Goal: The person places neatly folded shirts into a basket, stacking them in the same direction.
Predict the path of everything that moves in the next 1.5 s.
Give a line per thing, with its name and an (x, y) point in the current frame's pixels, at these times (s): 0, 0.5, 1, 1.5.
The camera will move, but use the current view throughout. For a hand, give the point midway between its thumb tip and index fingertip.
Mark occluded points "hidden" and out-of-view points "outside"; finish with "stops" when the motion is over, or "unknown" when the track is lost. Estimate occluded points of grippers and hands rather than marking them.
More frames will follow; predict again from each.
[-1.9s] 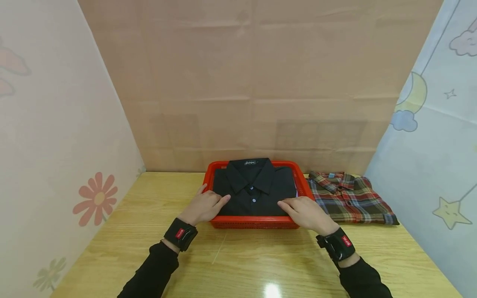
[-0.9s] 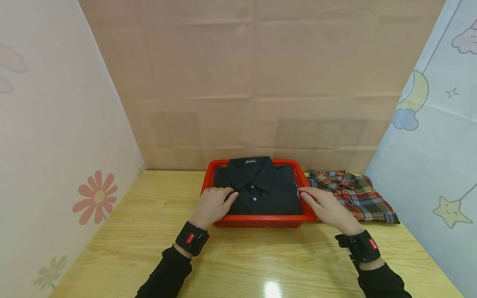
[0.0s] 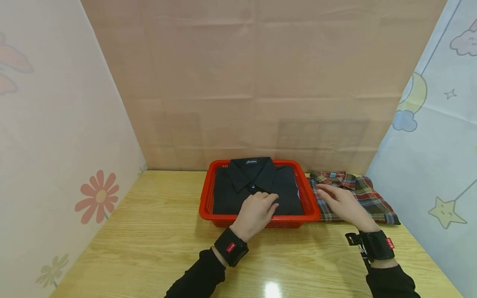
left hand: (283, 204) (300, 209) (320, 217) (336, 228)
right hand: (324, 191) (326, 193) (334, 196) (345, 196)

